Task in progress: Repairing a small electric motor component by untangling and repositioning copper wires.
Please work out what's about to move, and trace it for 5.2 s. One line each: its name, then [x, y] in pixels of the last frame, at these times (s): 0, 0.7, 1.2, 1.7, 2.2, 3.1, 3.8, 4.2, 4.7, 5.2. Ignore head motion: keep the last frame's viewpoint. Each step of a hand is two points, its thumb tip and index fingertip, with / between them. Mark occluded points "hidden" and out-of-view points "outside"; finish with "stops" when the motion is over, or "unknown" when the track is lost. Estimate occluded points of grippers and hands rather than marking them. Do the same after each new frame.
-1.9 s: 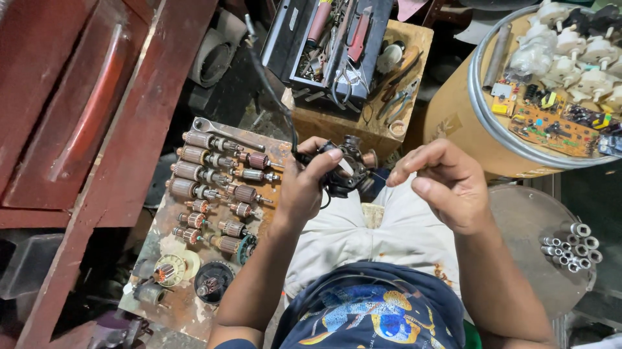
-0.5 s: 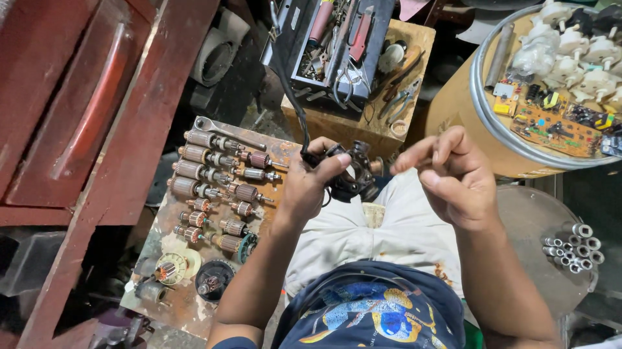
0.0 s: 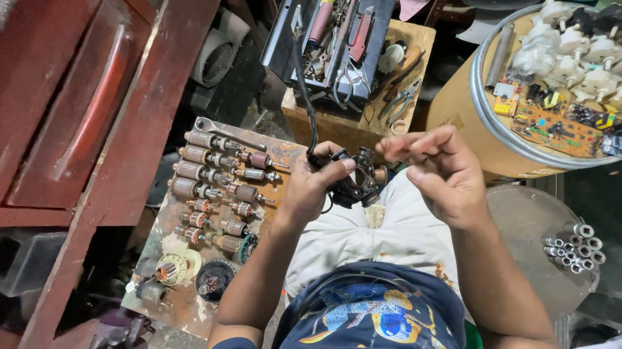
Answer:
black motor stator with copper coils and cable: [354, 178] [345, 171] [337, 166] [343, 161] [350, 162] [356, 176] [352, 181] [361, 186] [354, 176] [359, 180]
left hand: [347, 163]/[345, 162] [334, 156]/[340, 153] [320, 149]/[328, 149] [327, 149]/[328, 148] [345, 174]/[343, 148] [347, 165]/[351, 156] [346, 181]/[347, 147] [359, 191]/[349, 139] [354, 179]/[345, 147] [353, 182]/[346, 149]
right hand: [408, 172]/[415, 153] [397, 160]/[398, 136] [425, 144]/[438, 129] [426, 162]/[454, 138] [432, 148]/[440, 130] [391, 160]/[386, 155] [393, 179]/[388, 176] [402, 187]/[396, 189] [393, 190]/[387, 184] [396, 184]/[390, 182]

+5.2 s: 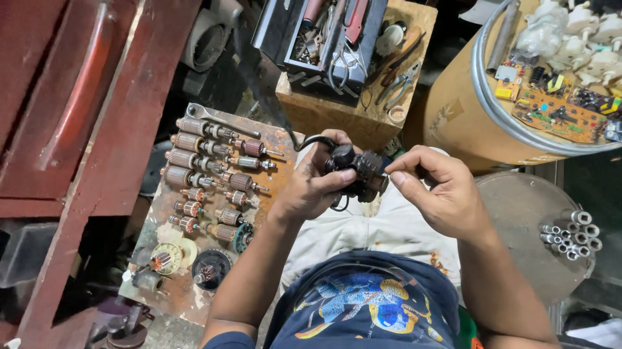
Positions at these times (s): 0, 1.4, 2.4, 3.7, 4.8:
black motor stator with copper coils and cable: [357, 174] [355, 182] [360, 173] [349, 150] [355, 164]
left hand: [350, 175]/[343, 141] [353, 143]/[358, 174] [355, 136]/[365, 162] [342, 139]/[327, 128] [348, 156]/[333, 142]
right hand: [395, 177]/[389, 175] [376, 188]/[363, 181] [375, 171]/[364, 156] [397, 154]/[395, 155] [397, 140]/[393, 133]

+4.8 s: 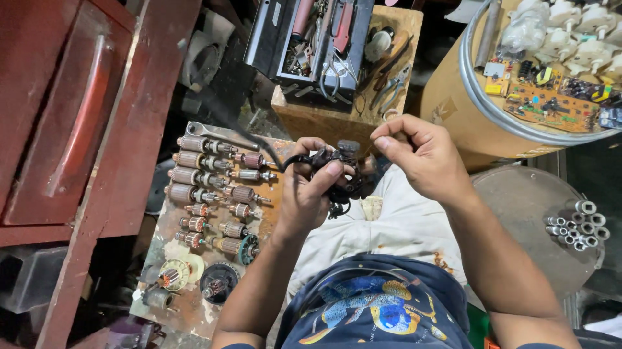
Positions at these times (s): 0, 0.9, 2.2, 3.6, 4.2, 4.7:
black motor stator with copper coils and cable: [342, 171] [339, 170] [333, 164] [329, 168] [336, 175] [328, 169]
left hand: [334, 163]/[320, 151] [325, 146]/[326, 145] [322, 150]/[316, 143] [313, 143]/[315, 144] [324, 151]/[320, 150] [310, 143]/[316, 146]
right hand: [381, 144]/[378, 138] [375, 179]/[365, 140] [439, 127]/[438, 126] [385, 153]/[382, 153] [378, 149]/[371, 151] [390, 137]/[388, 144]

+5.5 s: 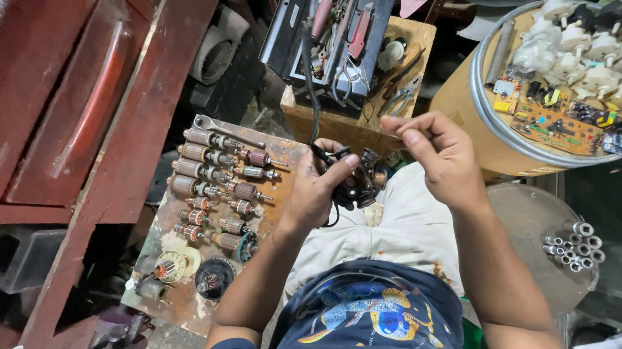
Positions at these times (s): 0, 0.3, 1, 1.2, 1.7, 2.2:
black motor stator with copper coils and cable: [356, 179] [333, 157] [339, 169] [359, 180] [356, 178] [354, 180]
left hand: [350, 156]/[342, 152] [322, 133]/[320, 138] [327, 142]/[327, 143] [354, 160]/[346, 155] [347, 152]/[341, 150] [349, 155]/[343, 149]
right hand: [409, 131]/[403, 131] [406, 188]/[399, 188] [395, 177]/[388, 174] [412, 147]/[406, 143] [411, 147]/[407, 144] [397, 158]/[395, 151]

